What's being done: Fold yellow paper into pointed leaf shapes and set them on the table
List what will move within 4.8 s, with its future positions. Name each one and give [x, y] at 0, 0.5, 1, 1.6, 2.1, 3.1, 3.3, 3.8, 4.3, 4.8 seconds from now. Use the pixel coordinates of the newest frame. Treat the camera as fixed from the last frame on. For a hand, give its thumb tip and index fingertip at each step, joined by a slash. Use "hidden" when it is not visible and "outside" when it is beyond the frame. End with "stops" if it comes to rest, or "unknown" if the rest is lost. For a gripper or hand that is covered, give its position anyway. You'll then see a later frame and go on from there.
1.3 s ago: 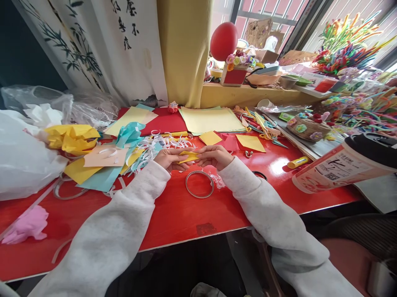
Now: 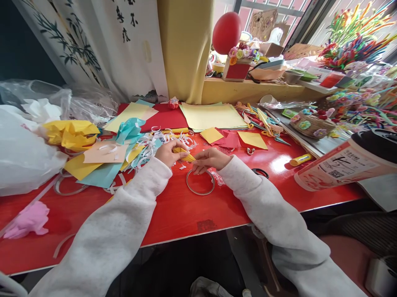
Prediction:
folded yellow paper leaf: [186, 155] [185, 155] [186, 147] [187, 143] [184, 148] [181, 151] [182, 151] [181, 153] [180, 153] [180, 149]
left hand: [191, 154]/[187, 150] [190, 149]/[187, 146] [190, 147]/[186, 152] [192, 150]/[188, 155] [191, 150]/[189, 152] [188, 149]/[183, 148] [190, 150]/[185, 150] [189, 151]/[184, 150] [188, 151]/[183, 150] [186, 148]/[183, 146]
right hand: [193, 163]/[193, 165] [188, 166]/[189, 168] [188, 158]/[184, 162] [188, 158]/[187, 162] [185, 165]/[187, 167] [185, 164]/[188, 170] [185, 167]/[186, 172] [185, 168]/[187, 171] [185, 170]/[186, 171] [188, 165]/[188, 165]

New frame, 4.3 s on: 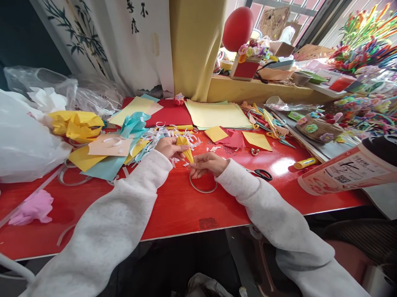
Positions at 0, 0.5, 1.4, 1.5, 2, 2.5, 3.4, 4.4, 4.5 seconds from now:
folded yellow paper leaf: [185, 149] [185, 146] [199, 152] [199, 152] [200, 149] [200, 152] [203, 153] [208, 145] [207, 147]
left hand: [193, 148]/[188, 146] [192, 145]/[188, 142] [202, 148]/[202, 146] [203, 148]/[202, 146] [203, 151]/[202, 146] [204, 158]/[199, 155] [207, 158]/[201, 159] [203, 148]/[203, 146] [206, 147]/[204, 149]
right hand: [190, 167]/[190, 168] [192, 162]/[192, 162] [204, 140]/[205, 147] [203, 141]/[202, 146] [201, 145]/[199, 146] [200, 148]/[199, 148] [203, 141]/[208, 151] [213, 134]/[212, 142] [212, 134]/[210, 144]

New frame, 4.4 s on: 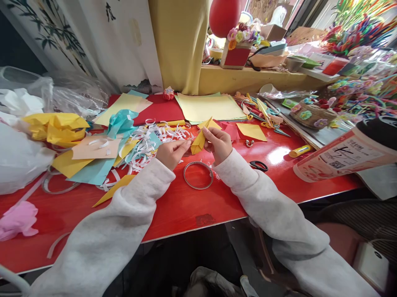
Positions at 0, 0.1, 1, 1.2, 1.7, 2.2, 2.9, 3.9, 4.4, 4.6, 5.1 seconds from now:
folded yellow paper leaf: [199, 140] [199, 142] [199, 143] [198, 144] [195, 149] [194, 156] [187, 158] [194, 142] [214, 116] [212, 117] [202, 130]
thin roll of white tape: [198, 175] [198, 175] [198, 175] [198, 175] [198, 175] [198, 175] [198, 175] [198, 175] [196, 175] [196, 154] [191, 148]
left hand: [194, 143]/[195, 142] [196, 143]/[196, 145] [198, 150]/[193, 151] [197, 153]/[194, 152] [201, 155]/[199, 152] [191, 140]/[189, 142] [182, 138]/[181, 140] [183, 134]/[184, 133] [196, 160]/[196, 160] [193, 146]/[189, 141] [190, 141]/[192, 133]
right hand: [204, 128]/[203, 137] [202, 128]/[202, 139] [201, 129]/[203, 141] [199, 131]/[202, 142] [192, 139]/[196, 146] [187, 147]/[193, 151] [182, 162]/[183, 164] [193, 150]/[193, 151] [211, 123]/[207, 127] [210, 125]/[205, 127] [202, 136]/[198, 137]

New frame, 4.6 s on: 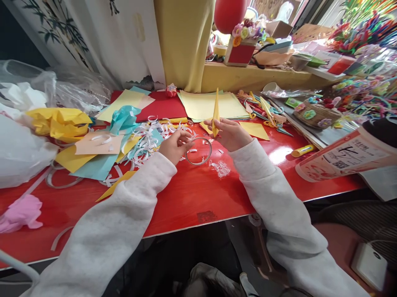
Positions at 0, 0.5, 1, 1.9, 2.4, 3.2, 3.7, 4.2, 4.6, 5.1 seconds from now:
folded yellow paper leaf: [216, 115] [205, 127] [212, 117] [208, 120] [203, 125] [213, 115] [214, 115] [212, 117] [206, 123] [207, 126]
thin roll of white tape: [198, 151] [194, 145] [200, 144] [188, 142] [189, 146] [195, 142] [195, 140] [196, 143] [196, 154] [192, 154]
left hand: [195, 144]/[191, 139] [193, 138]/[194, 130] [201, 149]/[194, 144] [194, 140]/[189, 134] [193, 138]/[191, 138] [196, 139]/[197, 132] [198, 144]/[199, 138] [197, 143]/[196, 141] [192, 139]/[192, 138] [190, 135]/[187, 127]
right hand: [213, 122]/[208, 124] [205, 133]/[201, 134] [211, 124]/[207, 124] [208, 127]/[204, 128] [204, 131]/[200, 132] [212, 123]/[208, 125] [213, 123]/[208, 125] [211, 125]/[206, 126] [204, 130]/[204, 132] [206, 132]/[208, 125]

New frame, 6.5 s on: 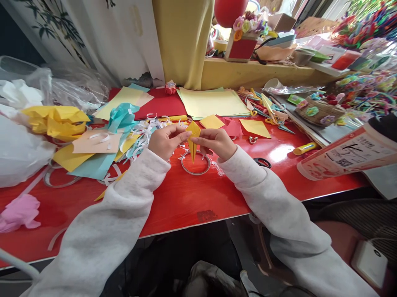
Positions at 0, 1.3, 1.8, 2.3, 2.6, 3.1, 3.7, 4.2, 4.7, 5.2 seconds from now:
folded yellow paper leaf: [193, 137] [207, 139] [201, 138] [201, 127] [199, 127] [196, 130] [197, 132] [207, 119] [195, 126] [193, 130]
thin roll of white tape: [195, 162] [195, 152] [191, 148] [184, 151] [185, 161] [184, 159] [221, 138] [176, 158] [193, 164] [192, 163]
left hand: [192, 132]/[189, 134] [187, 142]/[190, 139] [188, 131]/[186, 132] [194, 138]/[190, 129] [198, 138]/[195, 130] [197, 134]/[194, 129] [190, 129]/[189, 122] [190, 127]/[185, 116] [198, 133]/[186, 122] [194, 133]/[177, 129]
right hand: [193, 139]/[196, 144] [204, 133]/[204, 137] [199, 136]/[195, 136] [201, 128]/[202, 133] [199, 131]/[201, 137] [194, 136]/[199, 144] [197, 133]/[198, 139] [210, 123]/[205, 125] [196, 134]/[195, 137] [195, 136]/[195, 140]

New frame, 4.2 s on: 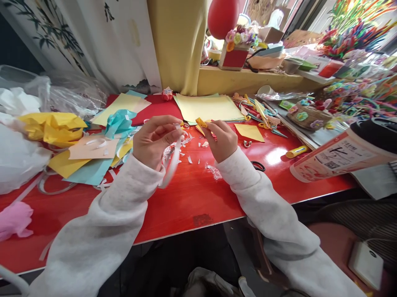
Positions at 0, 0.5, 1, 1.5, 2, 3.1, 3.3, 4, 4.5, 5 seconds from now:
folded yellow paper leaf: [202, 125] [190, 132] [188, 135] [187, 137] [186, 138] [187, 138] [187, 138] [189, 138] [197, 129] [201, 128]
thin roll of white tape: [171, 163] [188, 168] [188, 167] [188, 167] [189, 170] [190, 172] [187, 179] [186, 182] [174, 170] [181, 172]
left hand: [184, 134]/[179, 124] [192, 139]/[181, 129] [189, 138]/[173, 135] [190, 139]/[172, 138] [192, 138]/[185, 135] [191, 141]/[186, 132] [190, 142]/[186, 131] [193, 146]/[181, 132] [193, 140]/[195, 150] [196, 145]/[197, 153]
right hand: [204, 129]/[200, 131] [191, 139]/[190, 142] [190, 141]/[191, 146] [191, 143]/[189, 146] [191, 144]/[188, 146] [189, 142]/[193, 150] [188, 142]/[193, 151] [192, 141]/[191, 146] [200, 130]/[199, 138] [203, 125]/[202, 133]

